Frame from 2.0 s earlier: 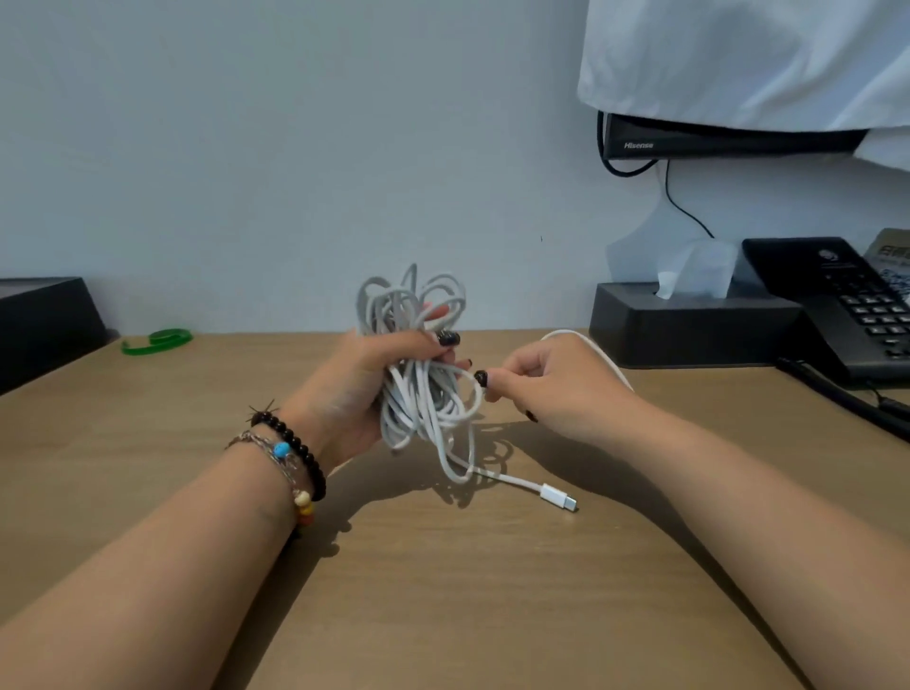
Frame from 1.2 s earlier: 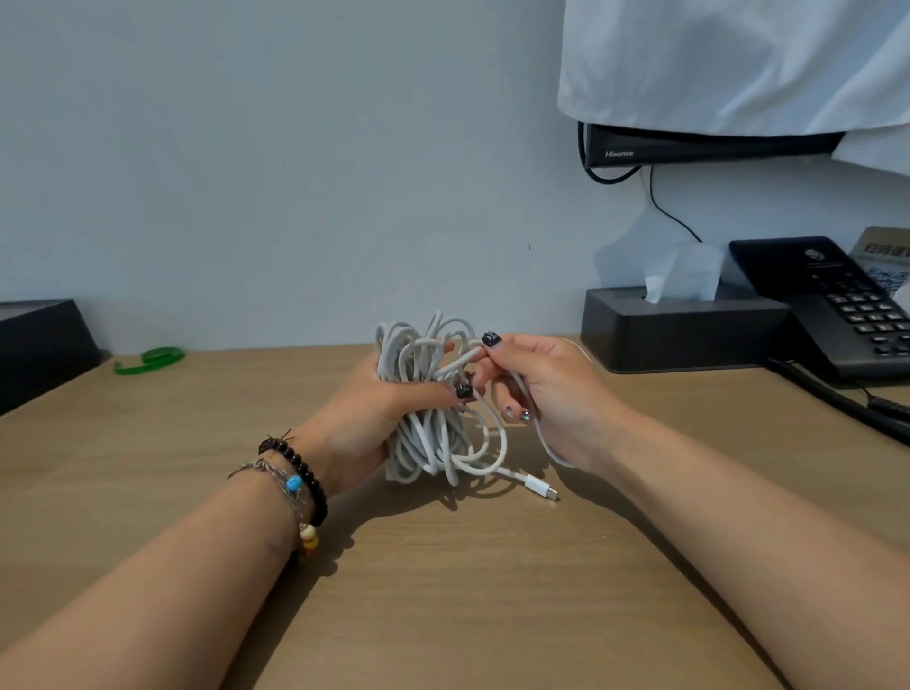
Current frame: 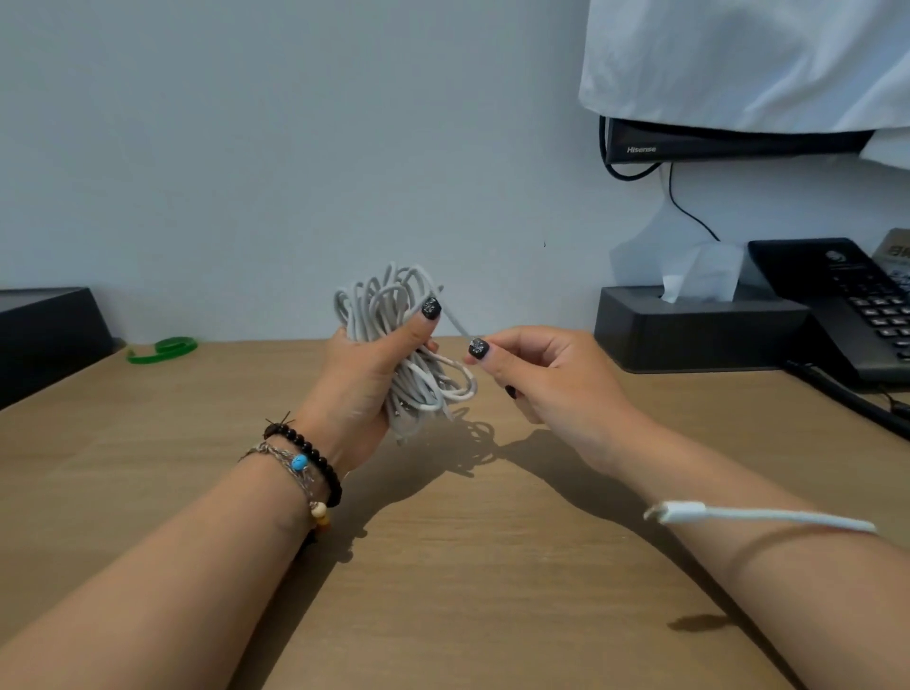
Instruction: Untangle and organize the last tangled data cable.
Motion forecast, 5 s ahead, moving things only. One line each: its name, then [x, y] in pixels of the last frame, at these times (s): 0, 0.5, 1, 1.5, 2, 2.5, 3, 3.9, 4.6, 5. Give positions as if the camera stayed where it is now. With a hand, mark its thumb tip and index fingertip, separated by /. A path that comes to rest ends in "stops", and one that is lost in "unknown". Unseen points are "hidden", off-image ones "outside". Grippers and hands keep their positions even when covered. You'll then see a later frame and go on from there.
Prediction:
white coiled data cable: [401, 349] [429, 362] [368, 332] [319, 311] [353, 324] [415, 362] [440, 394] [453, 377] [364, 330] [419, 360]
left hand: [436, 318]/[430, 318] [479, 347]/[464, 336] [399, 307]/[396, 310] [334, 276]/[334, 290] [372, 299]/[401, 274] [435, 353]/[464, 334] [469, 386]/[489, 374] [499, 385]/[469, 330] [391, 302]/[386, 305] [447, 340]/[451, 329]
right hand: [481, 350]/[467, 359] [473, 364]/[463, 383] [468, 358]/[466, 365] [465, 379]/[442, 391] [458, 403]/[464, 415] [476, 383]/[480, 387] [507, 344]/[495, 334] [494, 334]/[508, 334] [510, 332]/[499, 323] [491, 359]/[471, 346]

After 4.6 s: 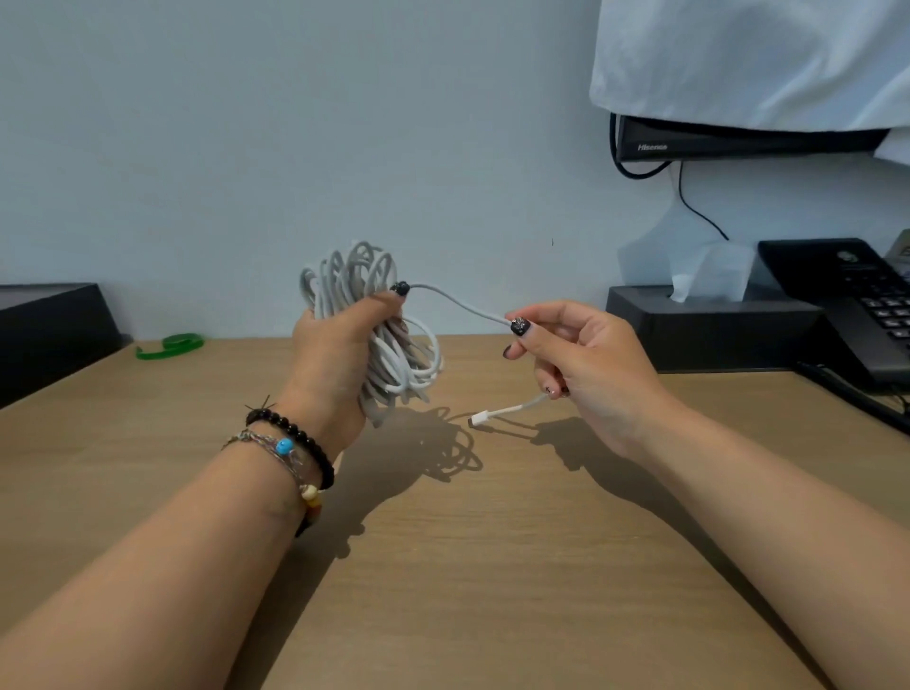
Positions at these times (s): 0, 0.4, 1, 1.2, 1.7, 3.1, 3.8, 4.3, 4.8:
white coiled data cable: [374, 327] [428, 358] [358, 314] [321, 311] [432, 373] [481, 390] [507, 411] [508, 388] [446, 399]
left hand: [401, 299]/[396, 302] [457, 337]/[460, 327] [383, 285]/[380, 296] [337, 274]/[333, 288] [470, 359]/[471, 341] [510, 414]/[440, 277] [548, 464]/[526, 337] [528, 416]/[530, 387] [496, 431]/[490, 398]
right hand: [520, 330]/[509, 320] [501, 357]/[481, 344] [501, 347]/[495, 350] [501, 351]/[498, 354] [501, 367]/[490, 352] [484, 350]/[480, 287] [499, 347]/[508, 367] [544, 310]/[528, 317] [378, 314]/[392, 284]

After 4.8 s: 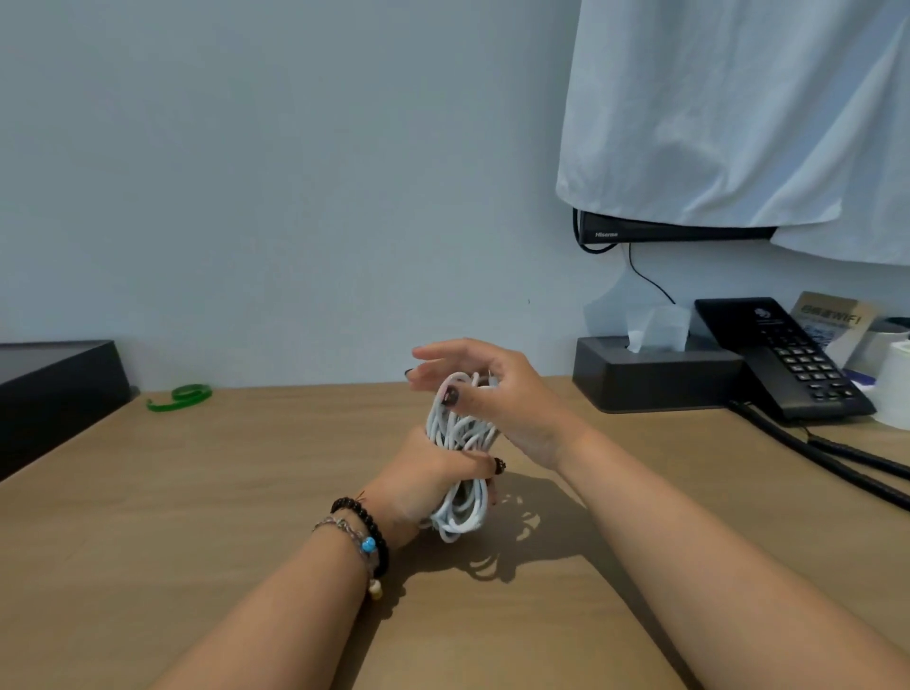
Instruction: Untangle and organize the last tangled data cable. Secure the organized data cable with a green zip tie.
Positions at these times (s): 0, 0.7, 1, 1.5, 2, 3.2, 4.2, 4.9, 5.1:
white coiled data cable: [462, 447] [457, 442] [358, 413] [62, 417] [67, 411] [379, 447] [465, 439] [481, 448] [483, 441]
green cable tie: [186, 397] [186, 397] [186, 397] [186, 397] [193, 370] [458, 472] [519, 465] [537, 493] [533, 488]
left hand: [499, 470]/[492, 443] [493, 466]/[494, 437] [383, 427]/[375, 406] [110, 398]/[94, 400] [117, 394]/[100, 397] [408, 448]/[410, 446] [492, 428]/[507, 437] [506, 412]/[522, 439] [503, 405]/[531, 439]
right hand: [421, 389]/[416, 356] [434, 352]/[445, 356] [450, 377]/[442, 372] [212, 411]/[213, 394] [166, 425]/[172, 415] [467, 436]/[440, 432] [497, 433]/[493, 441] [483, 439]/[500, 444] [493, 431]/[500, 436]

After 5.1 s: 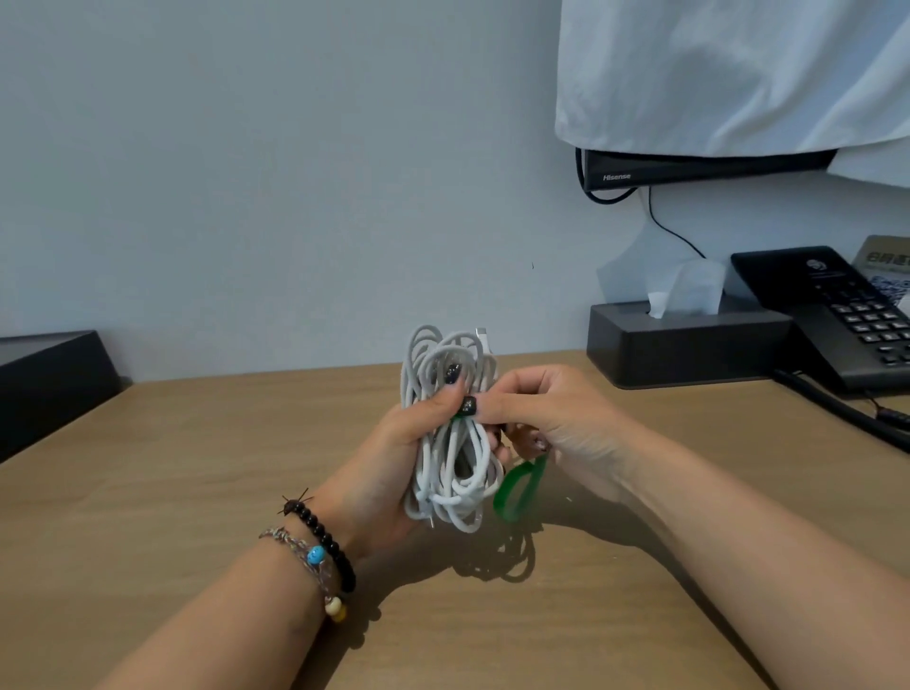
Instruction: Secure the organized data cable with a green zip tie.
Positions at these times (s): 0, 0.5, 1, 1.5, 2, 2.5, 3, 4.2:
white coiled data cable: [451, 428] [414, 398] [426, 398] [400, 374] [442, 382] [465, 387] [468, 383] [501, 381]
green cable tie: [520, 482] [481, 388] [453, 384] [459, 368] [354, 382] [391, 392] [393, 407] [513, 398]
left hand: [475, 383]/[510, 424] [429, 347]/[452, 376] [429, 349]/[495, 368] [419, 352]/[410, 340] [467, 382]/[457, 336] [496, 392]/[498, 362] [502, 407]/[516, 386] [463, 400]/[467, 433]
right hand: [463, 415]/[473, 421] [498, 382]/[487, 386] [481, 398]/[485, 404] [496, 386]/[484, 348] [413, 472]/[423, 393] [428, 463]/[432, 389] [438, 446]/[438, 391] [465, 430]/[476, 404]

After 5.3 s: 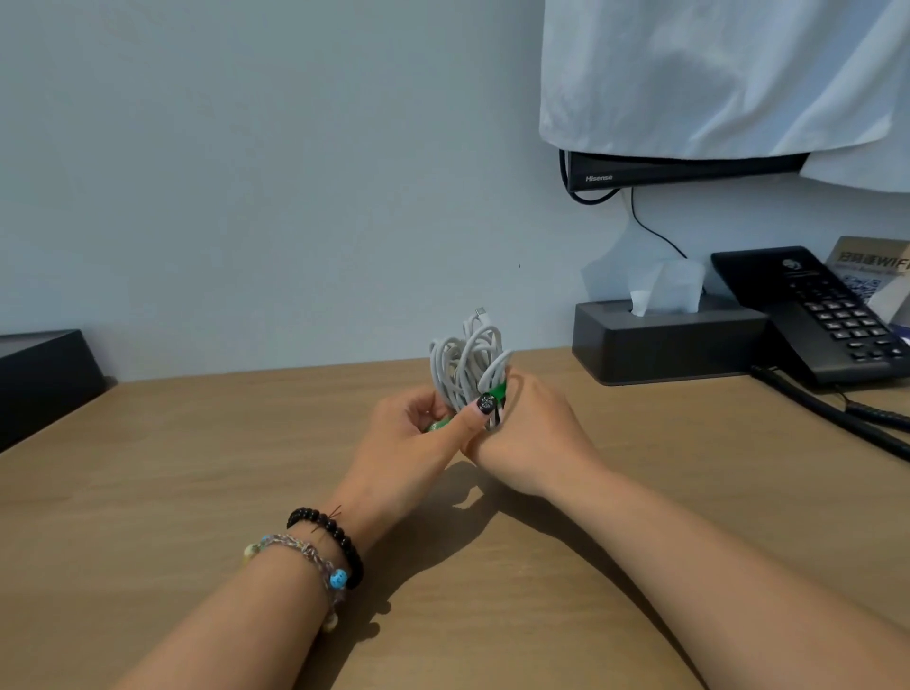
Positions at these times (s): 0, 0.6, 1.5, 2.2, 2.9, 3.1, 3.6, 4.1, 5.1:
white coiled data cable: [472, 378] [459, 362] [452, 361] [469, 343] [451, 364] [459, 364] [471, 355] [481, 352] [473, 362]
green cable tie: [495, 396] [468, 363] [463, 359] [479, 345] [458, 363] [466, 364] [483, 353] [490, 353] [477, 359]
left hand: [492, 402]/[484, 424] [443, 380]/[439, 404] [441, 383]/[446, 392] [448, 397]/[473, 390] [444, 394]/[458, 404] [443, 393]/[454, 412] [445, 392]/[464, 399] [452, 394]/[472, 392] [430, 393]/[462, 395]
right hand: [453, 436]/[467, 392] [480, 360]/[444, 344] [464, 366]/[475, 332] [479, 354]/[494, 320] [481, 358]/[468, 340] [479, 359]/[481, 320] [473, 367]/[483, 322] [482, 363]/[504, 309] [499, 359]/[477, 340]

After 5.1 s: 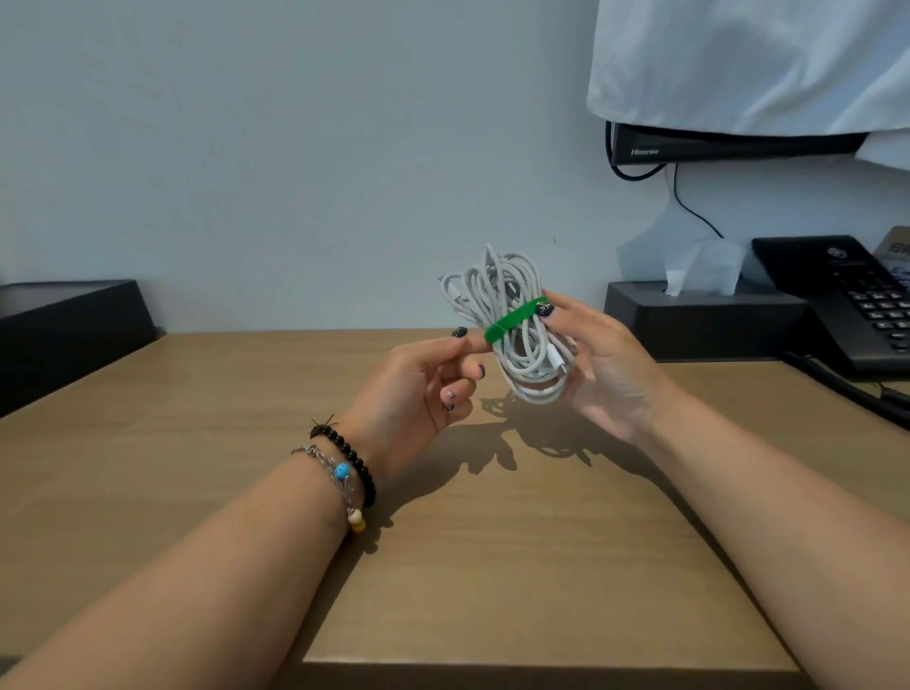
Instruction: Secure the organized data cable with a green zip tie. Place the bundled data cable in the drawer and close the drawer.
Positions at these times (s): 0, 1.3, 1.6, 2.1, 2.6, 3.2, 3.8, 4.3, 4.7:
white coiled data cable: [510, 322] [471, 385] [469, 381] [471, 252] outside outside outside outside outside
green cable tie: [515, 319] [485, 383] [483, 380] [485, 246] outside outside outside outside outside
left hand: [468, 348]/[497, 353] [457, 416]/[473, 436] [462, 403]/[468, 430] [451, 268]/[460, 252] outside outside outside outside outside
right hand: [536, 318]/[514, 302] [490, 395]/[467, 363] [487, 385]/[487, 370] [484, 271]/[488, 278] outside outside outside outside outside

